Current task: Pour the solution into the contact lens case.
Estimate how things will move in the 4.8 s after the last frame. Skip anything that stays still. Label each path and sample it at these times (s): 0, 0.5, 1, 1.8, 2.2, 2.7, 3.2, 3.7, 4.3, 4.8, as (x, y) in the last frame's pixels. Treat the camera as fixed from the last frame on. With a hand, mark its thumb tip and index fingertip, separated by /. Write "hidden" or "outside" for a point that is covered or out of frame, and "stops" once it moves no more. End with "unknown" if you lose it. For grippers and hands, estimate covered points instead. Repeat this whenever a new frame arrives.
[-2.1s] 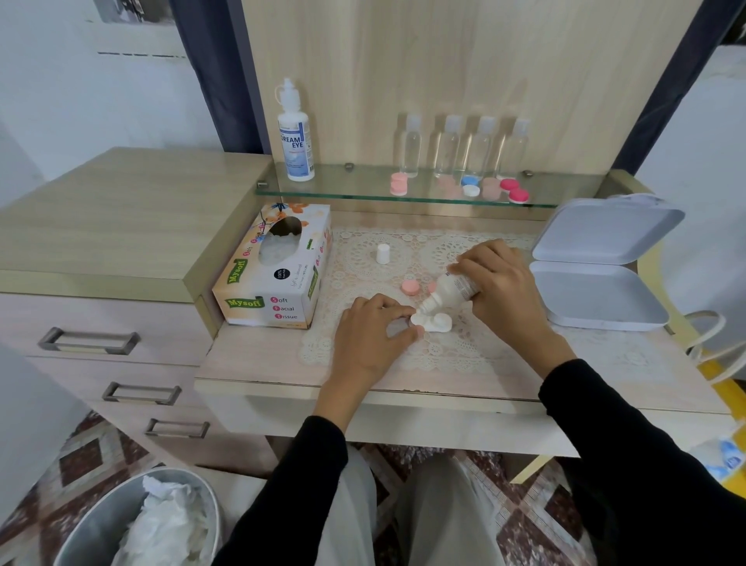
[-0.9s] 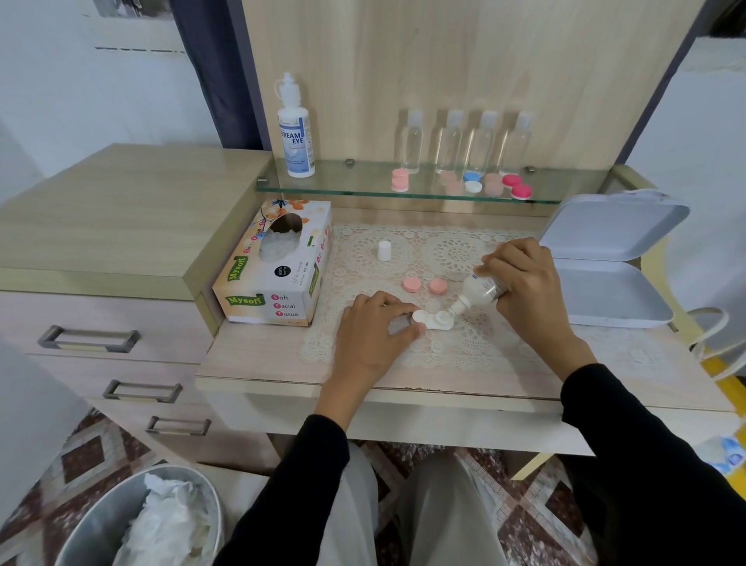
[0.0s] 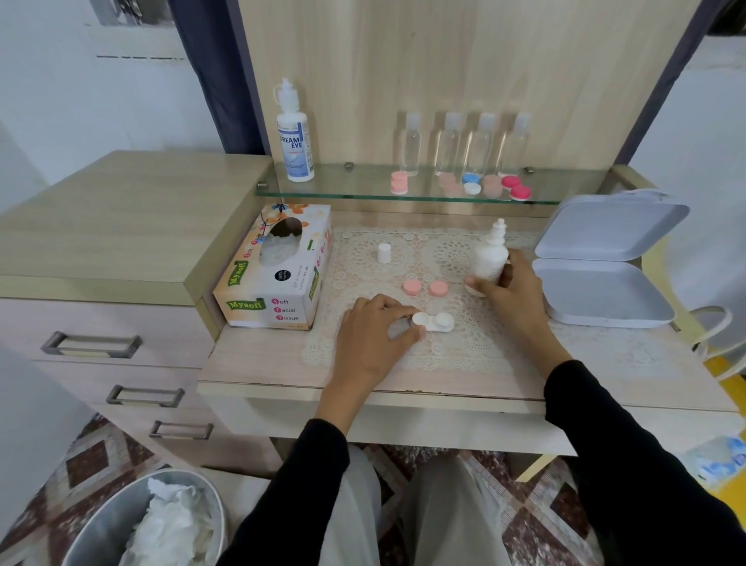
pink lens case cap: (411, 286) (411, 286) (411, 286) (415, 302) (422, 319) stops
left hand: (425, 325)/(419, 307) (425, 324)/(418, 305) (421, 325)/(422, 309) (423, 303)/(422, 291) (426, 323)/(428, 307) (431, 328)/(426, 303) (422, 327)/(428, 305) (428, 325)/(428, 310) stops
right hand: (464, 277)/(486, 256) (468, 301)/(498, 279) (434, 329)/(437, 309) (432, 327)/(436, 308) (431, 326)/(437, 308) (433, 326)/(436, 308) (432, 325)/(435, 308) (431, 326)/(435, 309) (431, 328)/(435, 308) (447, 296)/(438, 275)

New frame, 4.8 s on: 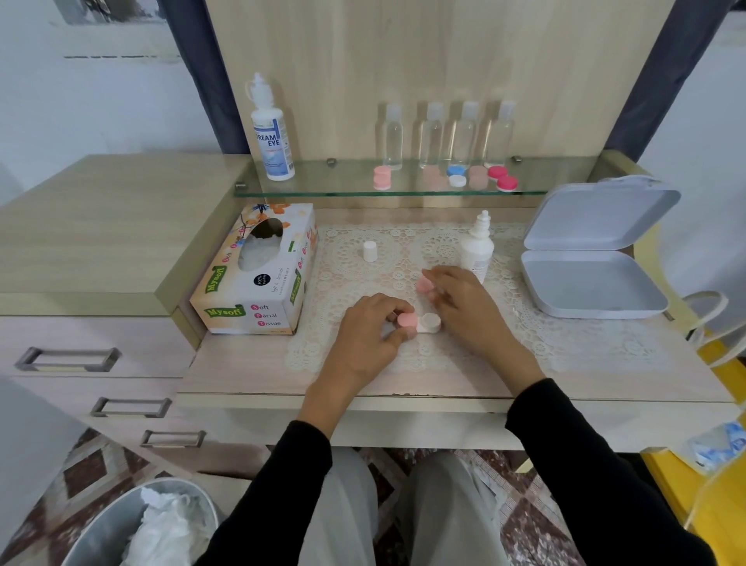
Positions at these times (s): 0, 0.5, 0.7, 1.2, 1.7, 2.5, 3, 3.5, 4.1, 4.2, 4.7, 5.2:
white contact lens case base: (421, 324) (420, 324) (420, 326) (419, 327) (419, 326) (419, 327) (419, 326) (419, 327) (418, 324) (419, 319) (424, 316) (423, 287)
pink lens case cap: (407, 319) (406, 319) (407, 319) (406, 319) (407, 319) (407, 320) (408, 320) (408, 319) (408, 314) (412, 305) (420, 301) (422, 272)
pink lens case cap: (424, 285) (433, 299) (432, 306) (431, 317) (431, 318) (429, 319) (429, 318) (430, 319) (429, 319) (430, 318) (432, 317) (425, 289)
left hand: (414, 329)/(413, 311) (414, 329)/(413, 310) (415, 329)/(411, 310) (415, 329)/(413, 309) (415, 328)/(413, 309) (416, 329)/(413, 309) (416, 329)/(414, 309) (416, 328)/(413, 308) (413, 323)/(407, 301) (407, 320)/(396, 291) (397, 310)/(381, 280) (397, 311)/(381, 281)
right hand: (435, 293)/(425, 272) (440, 302)/(431, 296) (433, 307)/(426, 298) (434, 323)/(422, 311) (421, 324)/(427, 301) (430, 325)/(424, 311) (426, 326)/(421, 312) (427, 325)/(428, 314) (426, 326)/(425, 313) (423, 326)/(431, 316) (430, 327)/(435, 313) (420, 297)/(429, 286)

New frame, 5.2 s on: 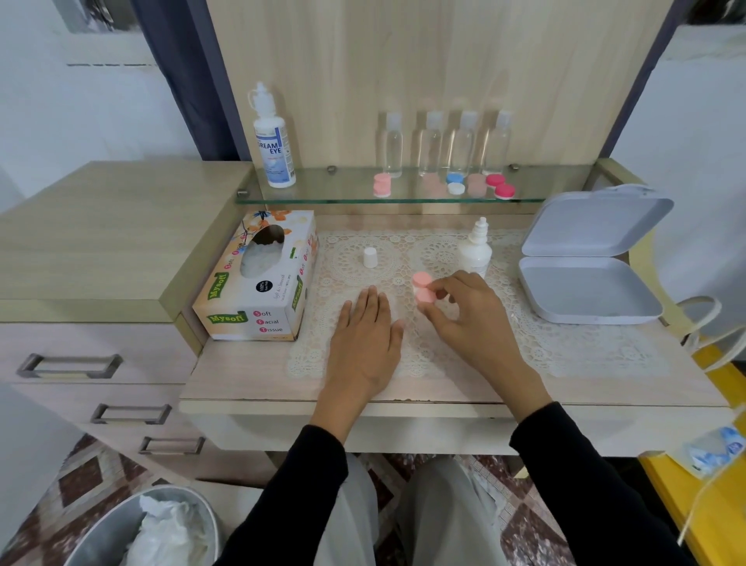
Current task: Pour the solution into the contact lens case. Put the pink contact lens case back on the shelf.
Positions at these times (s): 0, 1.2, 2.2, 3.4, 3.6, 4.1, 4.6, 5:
white contact lens case base: (423, 293) (409, 191) stops
pink lens case cap: (422, 279) (407, 178) stops
pink lens case cap: (425, 295) (410, 186) stops
transparent contact lens case base: (434, 190) hidden (430, 181) (416, 326) stops
translucent peach lens case cap: (431, 180) hidden (426, 170) (406, 323) stops
translucent peach lens case cap: (436, 188) hidden (432, 179) (428, 322) stops
left hand: (397, 316)/(381, 287) (398, 317)/(381, 284) (399, 316)/(381, 284) (410, 322)/(405, 298) (411, 322)/(401, 301) (409, 322)/(407, 302) stops
right hand: (421, 303)/(429, 292) (411, 186)/(423, 176) (427, 180)/(434, 156) (425, 328)/(417, 301) stops

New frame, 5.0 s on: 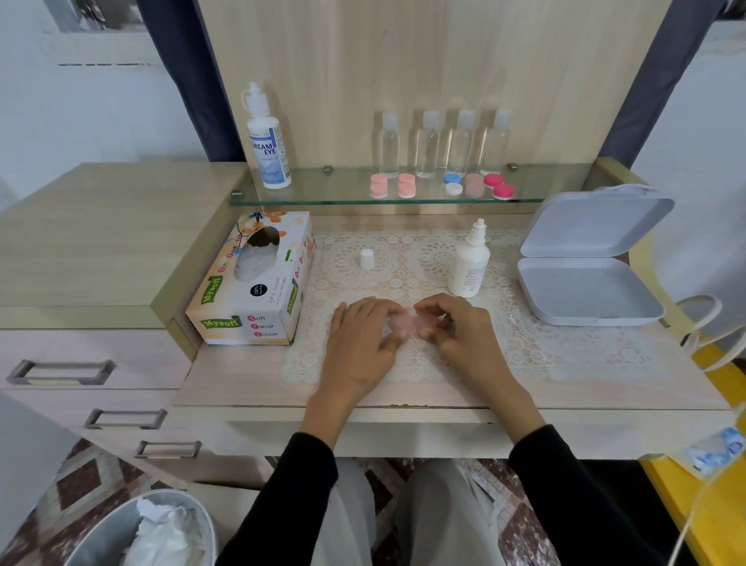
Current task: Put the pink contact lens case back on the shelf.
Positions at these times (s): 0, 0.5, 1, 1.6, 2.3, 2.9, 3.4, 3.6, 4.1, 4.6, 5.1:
translucent peach lens case cap: (401, 322) (404, 320) (401, 322) (400, 319) (395, 300) stops
left hand: (404, 327)/(404, 309) (413, 327)/(402, 302) (401, 328)/(406, 307) (404, 319)/(400, 309) (394, 301)/(396, 278) (414, 330)/(405, 312) stops

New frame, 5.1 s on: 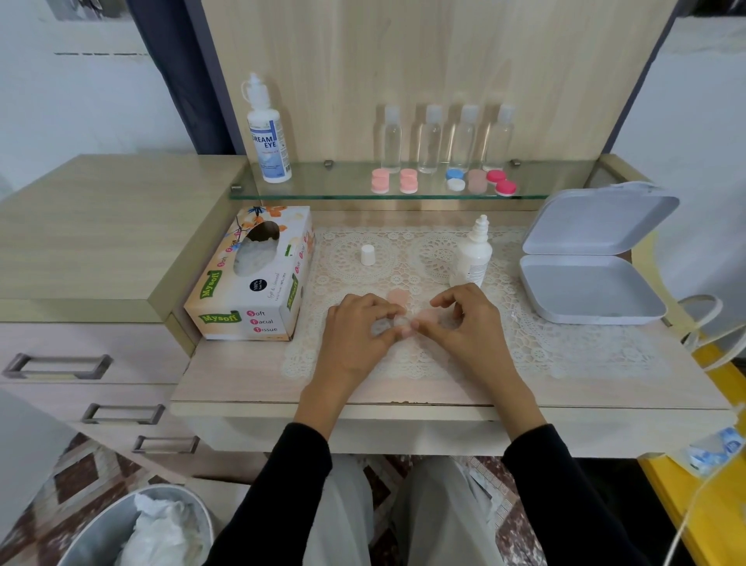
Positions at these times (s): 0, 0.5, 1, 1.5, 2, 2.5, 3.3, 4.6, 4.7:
transparent contact lens case base: (413, 326) (413, 325) (413, 325) (413, 323) (414, 324) (413, 324) (418, 323) (579, 289) (584, 288)
translucent peach lens case cap: (427, 317) (427, 318) (427, 318) (434, 300) (422, 299) stops
left hand: (417, 326)/(405, 307) (413, 326)/(405, 307) (413, 325)/(405, 308) (412, 325)/(405, 308) (412, 324)/(406, 308) (412, 324)/(404, 307) (381, 310)/(371, 278) stops
right hand: (414, 322)/(430, 306) (420, 322)/(430, 310) (420, 329)/(427, 315) (434, 307)/(432, 290) (435, 307)/(427, 295) (422, 333)/(423, 307) (421, 331)/(426, 310) (564, 292)/(574, 278) (573, 296)/(578, 278)

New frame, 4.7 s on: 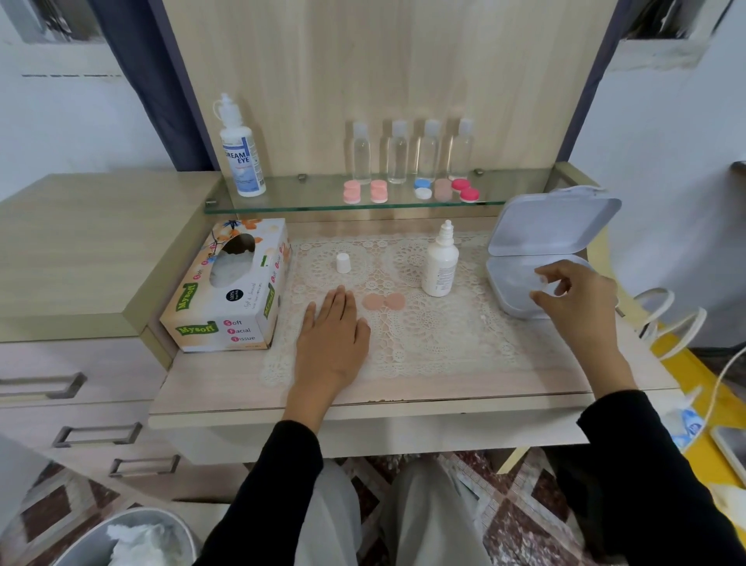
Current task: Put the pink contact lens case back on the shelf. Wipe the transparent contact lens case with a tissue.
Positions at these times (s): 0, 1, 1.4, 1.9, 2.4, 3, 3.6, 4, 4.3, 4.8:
transparent contact lens case base: (544, 285) (541, 287) (462, 314) (390, 329) stops
white tissue: (231, 268) (231, 268) (231, 268) (231, 268) (231, 268) (231, 268) (247, 259) (247, 259) (241, 247) (253, 238)
left hand: (360, 314)/(347, 283) (359, 313)/(346, 283) (359, 314)/(346, 285) (359, 315)/(349, 287) (339, 308)/(355, 294) (234, 262)/(241, 266) (240, 250)/(229, 264) (237, 253)/(238, 268) (217, 229)/(216, 228) (225, 209)/(239, 201)
right hand: (535, 293)/(538, 276) (524, 287)/(538, 275) (454, 319)/(460, 306) (399, 334)/(401, 316) stops

